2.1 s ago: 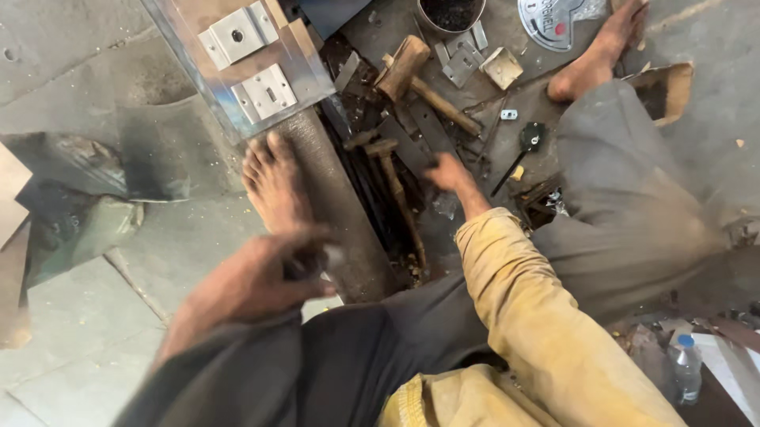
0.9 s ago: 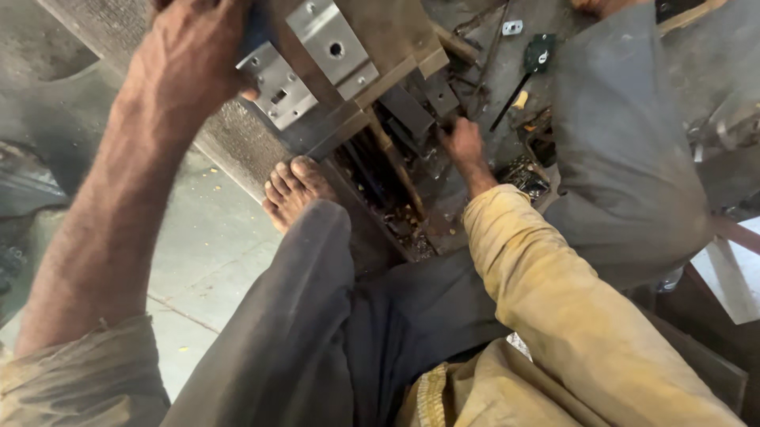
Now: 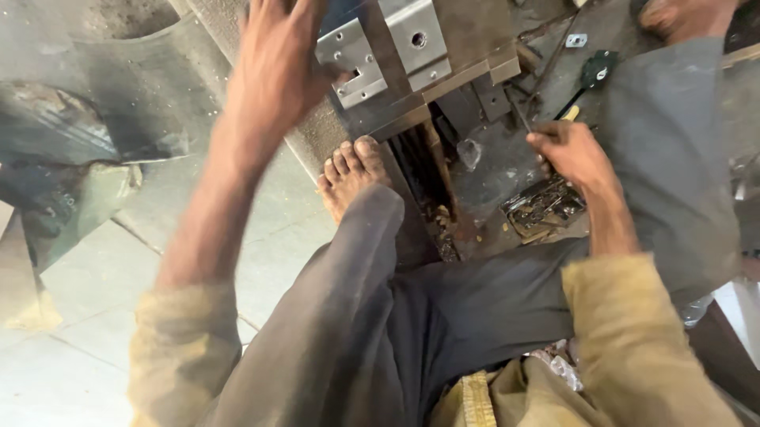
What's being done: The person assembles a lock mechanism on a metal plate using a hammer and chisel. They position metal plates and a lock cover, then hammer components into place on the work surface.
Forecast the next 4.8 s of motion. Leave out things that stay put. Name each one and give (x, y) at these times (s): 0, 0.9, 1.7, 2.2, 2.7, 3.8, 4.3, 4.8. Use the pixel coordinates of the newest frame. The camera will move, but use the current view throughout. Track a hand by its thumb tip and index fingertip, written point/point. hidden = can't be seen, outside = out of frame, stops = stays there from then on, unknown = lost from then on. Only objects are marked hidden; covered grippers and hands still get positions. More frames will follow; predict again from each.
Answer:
large steel plate with lock brackets: (410, 53) (402, 52) (402, 52) (402, 52) (402, 52) outside outside outside
steel-headed hammer with wooden handle: (437, 160) (472, 149) (398, 76) (572, 173) (504, 138) (487, 131) stops
short steel punch: (520, 115) (322, 1) (350, 60) (365, 91) (447, 184) (580, 80) hidden hidden
left hand: (343, 76)/outside (339, 24)/(327, 9) (340, 32)/(336, 16) (357, 100)/(358, 78) (440, 174)/(439, 102) (224, 64)/(170, 21) (241, 86)/(145, 17) (245, 57)/outside
right hand: (527, 140)/(527, 135) (491, 174)/(500, 153) (427, 140)/(450, 81) (503, 211)/(552, 173) (468, 191)/(493, 157) (563, 77)/(578, 74) outside outside

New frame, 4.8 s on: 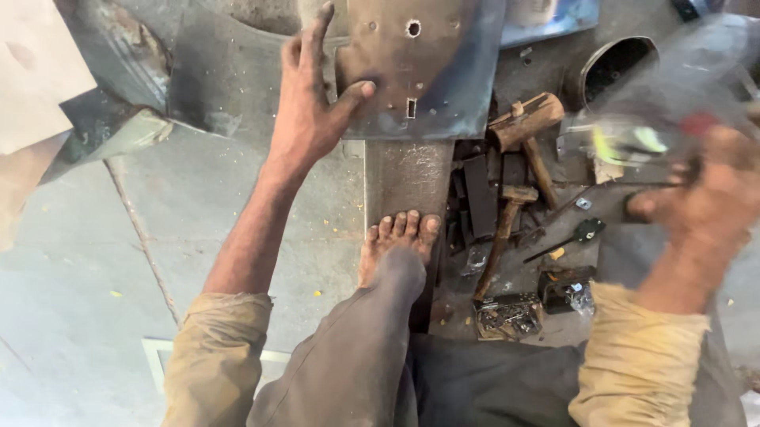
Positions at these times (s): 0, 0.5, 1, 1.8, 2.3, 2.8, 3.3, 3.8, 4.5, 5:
large steel plate with lock brackets: (416, 53) (404, 49) (406, 54) (401, 76) (399, 80) (398, 82) (413, 85) (414, 77) (407, 73) (403, 70)
STOREWELL lock cover: (659, 107) (433, 63) (433, 68) (420, 74) (416, 76) (411, 77) (420, 86) (414, 80) (394, 74) (378, 69)
thin white marking stick: hidden hidden hidden hidden hidden hidden hidden (609, 182) (505, 134) (379, 110)
left hand: (371, 95)/(324, 8) (388, 119)/(370, 12) (390, 128)/(363, 11) (386, 114)/(360, 38) (385, 109)/(365, 59) (384, 98)/(369, 57) (402, 96)/(371, 50) (375, 104)/(361, 44) unknown
right hand: (666, 138)/(687, 126) (465, 52)/(490, 13) (473, 47)/(493, 17) (473, 44)/(482, 46) (474, 37)/(485, 45) (475, 40)/(486, 43) (509, 62)/(516, 66) (608, 183)/(622, 187) (520, 135)/(525, 126) (378, 121)/(376, 107)

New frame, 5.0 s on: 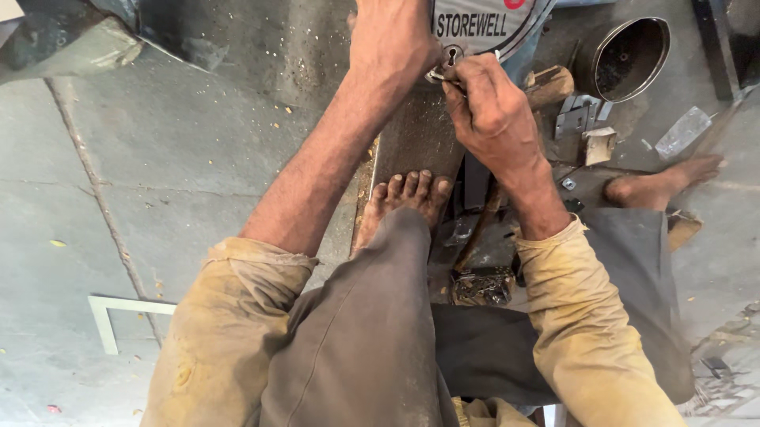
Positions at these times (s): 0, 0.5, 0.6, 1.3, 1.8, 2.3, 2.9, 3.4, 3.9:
large steel plate with lock brackets: (475, 30) (477, 30) (475, 29) (458, 30) (462, 6) (460, 15) (448, 39) (556, 76) (574, 128)
STOREWELL lock cover: (480, 24) (481, 25) (477, 26) (530, 30) (714, 158) (742, 148) stops
thin white marking stick: (457, 71) (453, 75) (462, 69) hidden hidden (603, 166) hidden hidden hidden
left hand: (427, 26)/(424, 3) (430, 17)/(424, 9) (428, 27)/(422, 12) (441, 52)/outside (416, 30)/outside (423, 39)/outside (405, 27)/outside (498, 13)/outside (538, 89)/(549, 67)
right hand: (450, 84)/(456, 68) (438, 82)/(450, 74) (470, 59)/(482, 58) outside/(565, 12) (674, 180)/(680, 178) (612, 173)/(612, 174) (500, 183)/(519, 182) (455, 205)/(478, 185) (516, 255)/(510, 237)

